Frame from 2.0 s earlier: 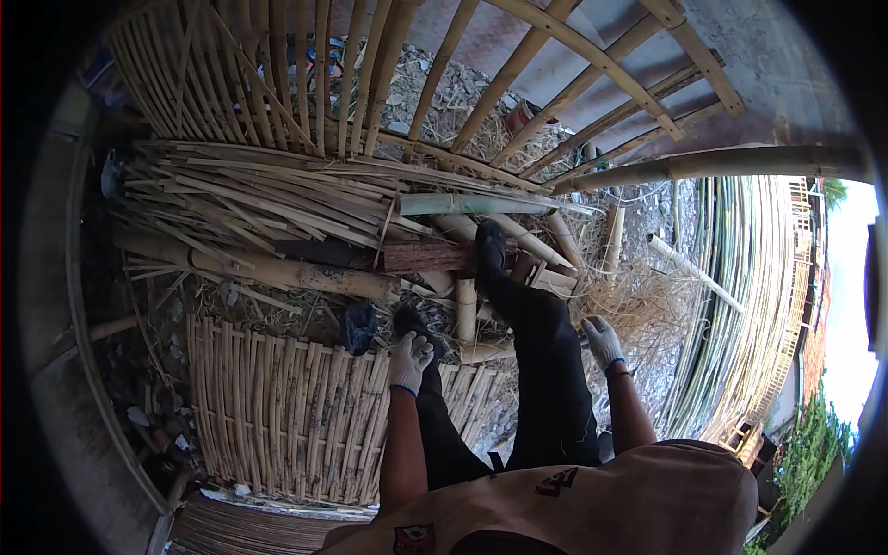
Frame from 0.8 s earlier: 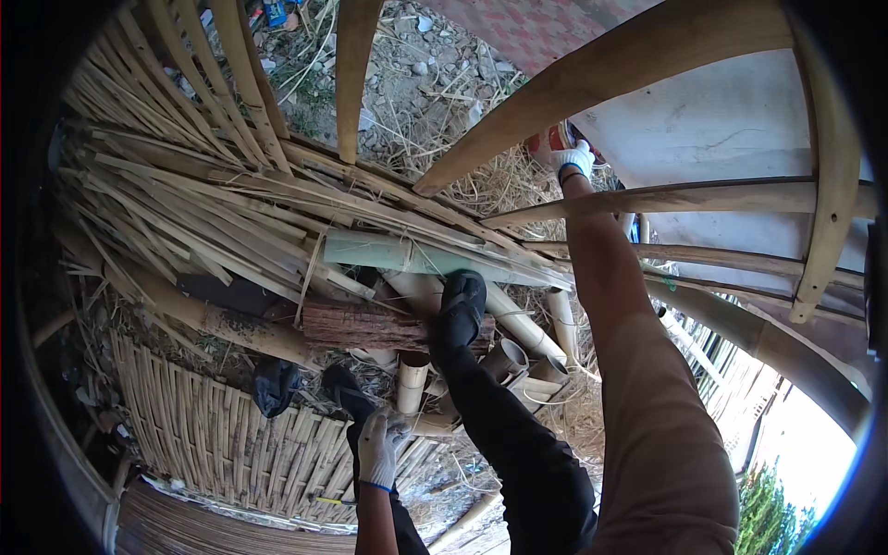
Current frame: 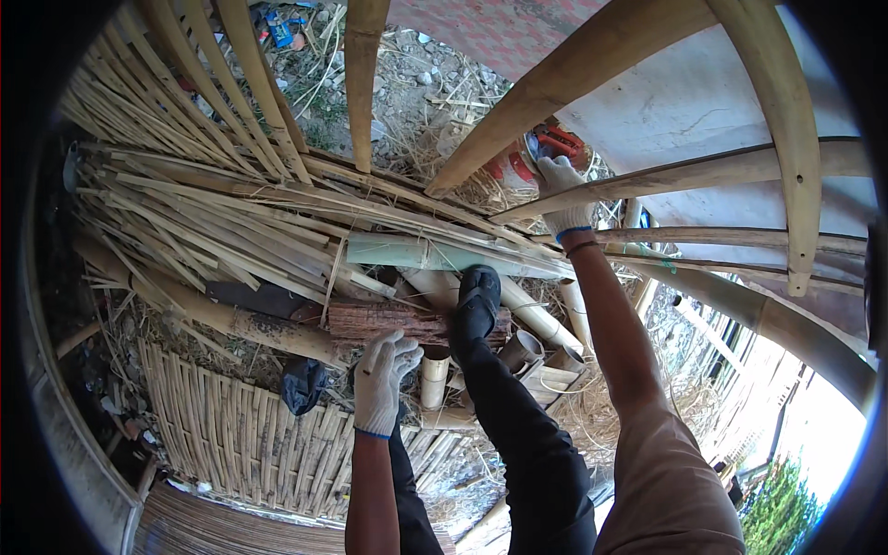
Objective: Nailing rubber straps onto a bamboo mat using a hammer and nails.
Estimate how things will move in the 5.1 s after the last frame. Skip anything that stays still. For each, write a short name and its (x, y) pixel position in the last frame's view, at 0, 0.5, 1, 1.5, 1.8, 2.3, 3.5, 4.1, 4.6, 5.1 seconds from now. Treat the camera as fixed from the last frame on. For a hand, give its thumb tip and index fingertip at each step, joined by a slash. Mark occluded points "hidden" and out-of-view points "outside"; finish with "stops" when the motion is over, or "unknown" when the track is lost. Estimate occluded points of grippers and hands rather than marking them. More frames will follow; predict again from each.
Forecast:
small white bucket: (533, 157) (545, 141) (532, 151) (540, 154) (527, 156) (527, 154) (515, 154) (515, 154) (503, 150) (511, 154)
clear plastic bag of nails: hidden (565, 153) (565, 153) (565, 153) (565, 153) (565, 153) (565, 153) (565, 153) (565, 153) (529, 163)
left hand: (390, 342)/(402, 331) (517, 159)/(504, 171) (497, 175)/(492, 168) (503, 178)/(497, 174) (491, 180)/(485, 176) (486, 186)/(486, 187) (482, 186)/(482, 183) (489, 183)/(490, 185) (482, 185)/(479, 176) (483, 185)/(480, 169)
right hand: (538, 171)/(546, 170) (530, 195)/(534, 189) (508, 148)/(510, 137) (539, 142)/(546, 139) (525, 160)/(531, 163) (528, 169)/(539, 159) (504, 175)/(495, 168) (533, 158)/(541, 150) (492, 157)/(502, 141) (507, 152)/(496, 151)

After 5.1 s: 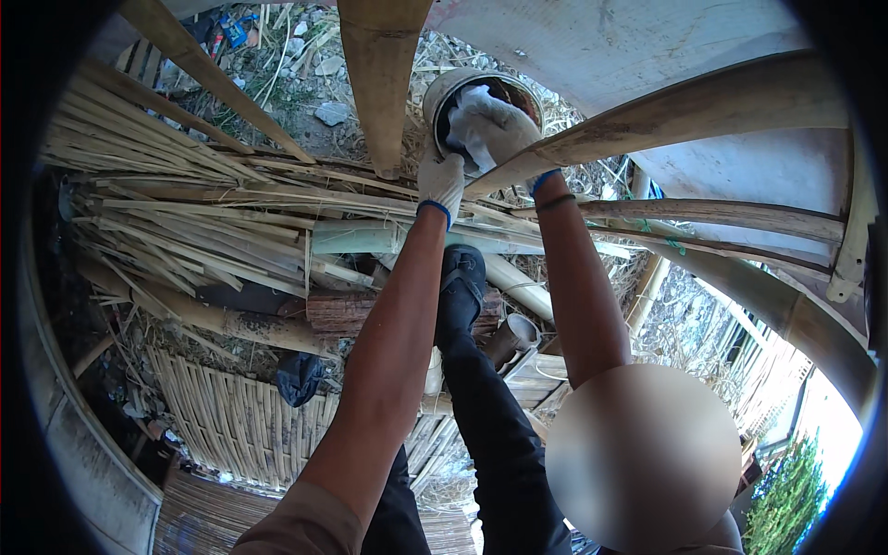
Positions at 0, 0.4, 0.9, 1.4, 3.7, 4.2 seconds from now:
clear plastic bag of nails: (468, 128) (457, 125) (462, 127) (462, 127) (502, 113) (471, 127)
left hand: (455, 156)/(452, 138) (457, 154)/(454, 147) (460, 155)/(454, 153) (450, 158)/(449, 155) (511, 118)/(490, 75) (494, 123)/(481, 102)
right hand: (468, 117)/(459, 117) (471, 153)/(476, 131) (492, 148)/(507, 137) (528, 113)/(537, 113) (579, 39)/(584, 24) (514, 106)/(487, 82)

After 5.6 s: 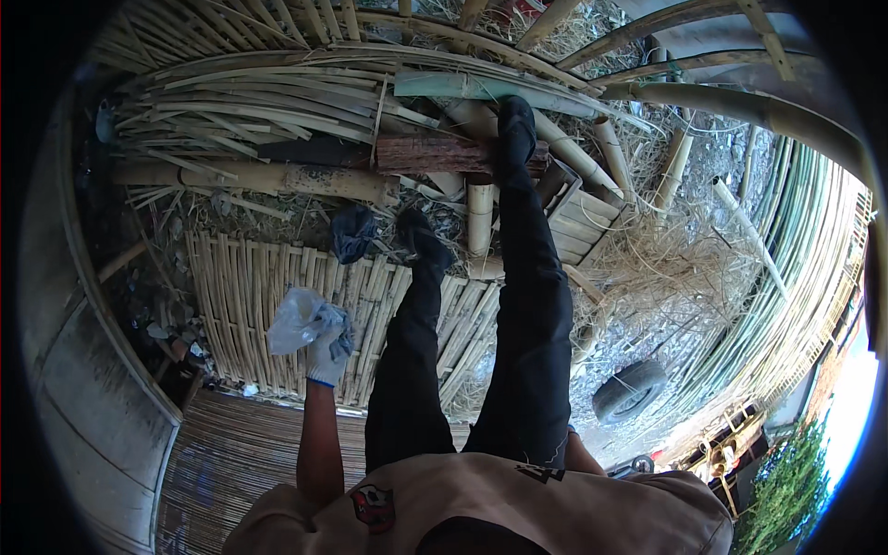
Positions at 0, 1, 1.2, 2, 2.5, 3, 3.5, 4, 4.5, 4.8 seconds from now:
clear plastic bag of nails: (298, 321) (514, 365) (576, 379) (530, 418) (505, 439) (453, 381) (412, 336) (422, 361) (415, 351) (422, 355)
left hand: (335, 325)/(334, 310) (522, 367)/(509, 353) (575, 396)/(557, 379) (529, 422)/(523, 409) (501, 442)/(498, 432) (448, 386)/(444, 376) (411, 344)/(406, 335) (437, 368)/(424, 363) (410, 363)/(405, 362) (421, 373)/(420, 373)
right hand: (540, 393)/(541, 396) (539, 382)/(531, 342) (576, 386)/(568, 365) (537, 409)/(534, 405) (505, 434)/(500, 426) (457, 379)/(453, 373) (416, 336)/(413, 328) (425, 358)/(418, 352) (420, 341)/(413, 342) (427, 348)/(418, 335)

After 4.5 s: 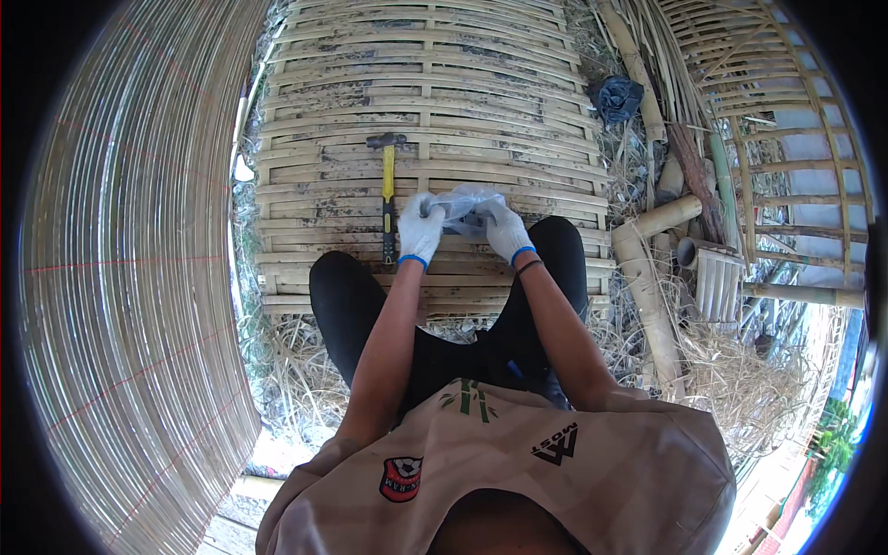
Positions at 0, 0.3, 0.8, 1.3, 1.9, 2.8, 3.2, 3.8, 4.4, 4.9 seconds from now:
clear plastic bag of nails: (465, 211) (471, 220) (456, 213) (451, 220) (466, 218) (446, 220) (448, 222) (458, 218) (446, 215) (441, 216)
left hand: (437, 208)/(433, 200) (452, 221)/(472, 209) (446, 225)/(432, 210) (454, 237)/(437, 204) (461, 235)/(452, 206) (439, 235)/(433, 215) (443, 241)/(440, 216) (447, 232)/(447, 225) (437, 233)/(442, 225) (438, 235)/(440, 224)
right hand: (489, 215)/(479, 205) (464, 237)/(475, 217) (470, 223)/(466, 199) (456, 233)/(446, 205) (484, 222)/(481, 199) (470, 231)/(463, 219) (473, 233)/(467, 212) (471, 218)/(475, 211) (459, 221)/(458, 219) (450, 219)/(447, 214)

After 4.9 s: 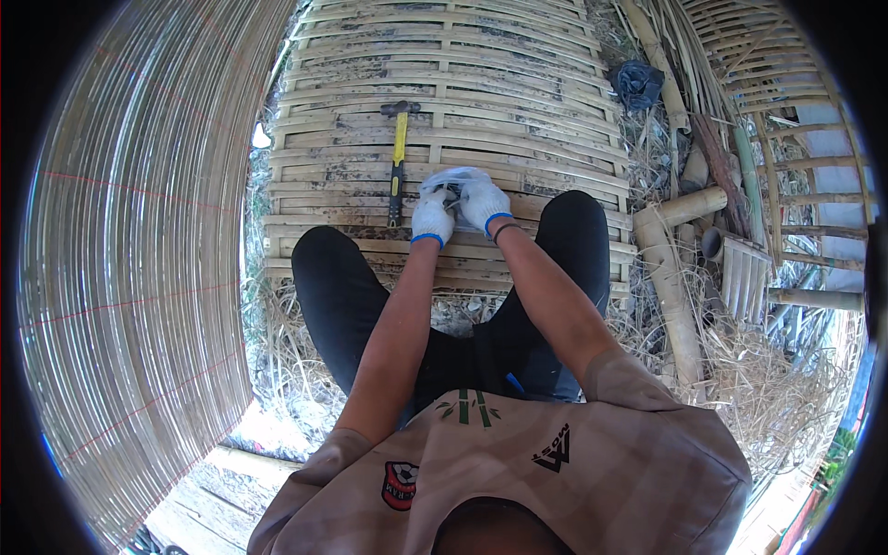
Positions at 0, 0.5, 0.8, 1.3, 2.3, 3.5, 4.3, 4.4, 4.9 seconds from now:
clear plastic bag of nails: (452, 189) (464, 192) (480, 189) (450, 172) (659, 135) (635, 147) stops
hammer with yellow and black handle: (400, 150) (400, 150) (400, 150) (400, 150) (400, 150) (414, 148) (427, 144) stops
small dark nails: hidden (449, 188) (452, 186) (451, 187) hidden (255, 266) (253, 271) stops
left hand: (448, 207)/(450, 196) (465, 190)/(461, 183) (461, 188)/(458, 184) (467, 187)/(465, 183) (252, 277)/(257, 280) (265, 257)/(263, 254) (275, 256)/(273, 255) (275, 255)/(273, 254) (252, 260)/(257, 257)
right hand: (461, 192)/(459, 187) (468, 174)/(465, 180) (498, 157)/(513, 149) (458, 195)/(462, 174) (661, 148)/(675, 148) (403, 163)/(417, 114) (420, 159)/(425, 118) (420, 159)/(426, 118) (423, 159)/(432, 123)

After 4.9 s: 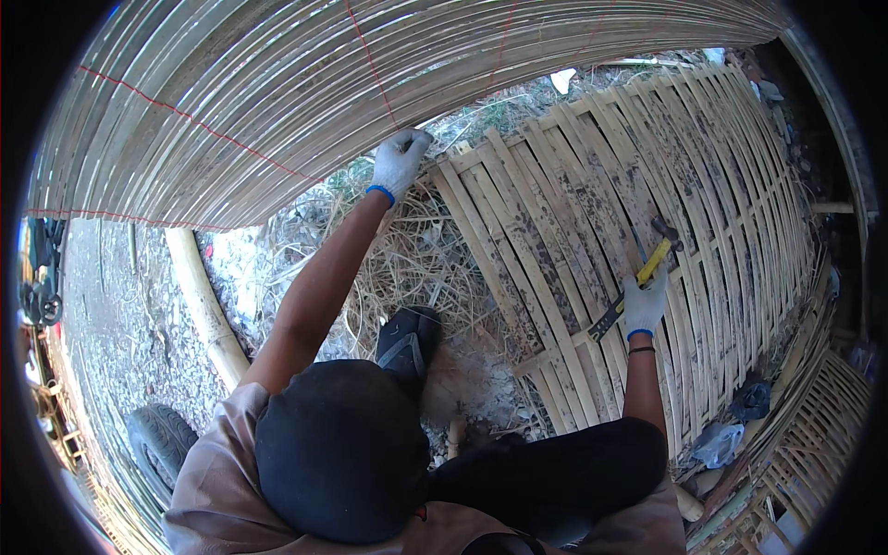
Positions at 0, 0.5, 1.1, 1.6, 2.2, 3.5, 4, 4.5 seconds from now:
hammer with yellow and black handle: (647, 272) (647, 271) (643, 271) (642, 270) (643, 271) (465, 192) (469, 177) (465, 192)
small dark nails: (408, 144) (413, 162) (418, 161) (423, 161) (421, 166) hidden hidden hidden
left hand: (428, 139)/(431, 141) (432, 160)/(431, 155) (432, 160)/(430, 157) (439, 159)/(434, 156) (434, 166)/(432, 160) (436, 174)/(426, 145) stops
right hand: (630, 276)/(662, 262) (629, 274)/(659, 262) (628, 273)/(658, 261) (628, 274)/(659, 261) (627, 273)/(658, 263) (476, 226)/(480, 184) (477, 213)/(484, 169) (479, 223)/(481, 183)

